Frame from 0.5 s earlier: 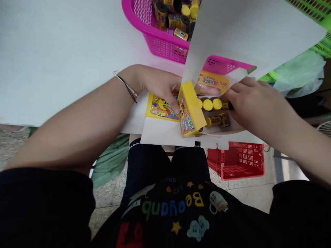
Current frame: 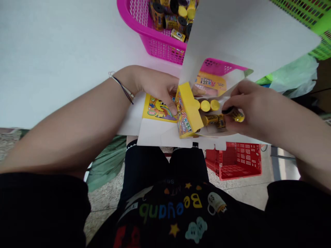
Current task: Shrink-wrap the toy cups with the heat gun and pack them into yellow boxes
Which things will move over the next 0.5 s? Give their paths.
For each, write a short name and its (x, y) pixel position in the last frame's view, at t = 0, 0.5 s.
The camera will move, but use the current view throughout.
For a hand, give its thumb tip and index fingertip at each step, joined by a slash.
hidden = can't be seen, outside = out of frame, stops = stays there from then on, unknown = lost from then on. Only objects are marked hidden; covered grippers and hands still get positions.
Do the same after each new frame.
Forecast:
yellow toy cup with black end: (234, 114) (224, 108)
right hand: (226, 119)/(223, 114) (232, 105)/(226, 109)

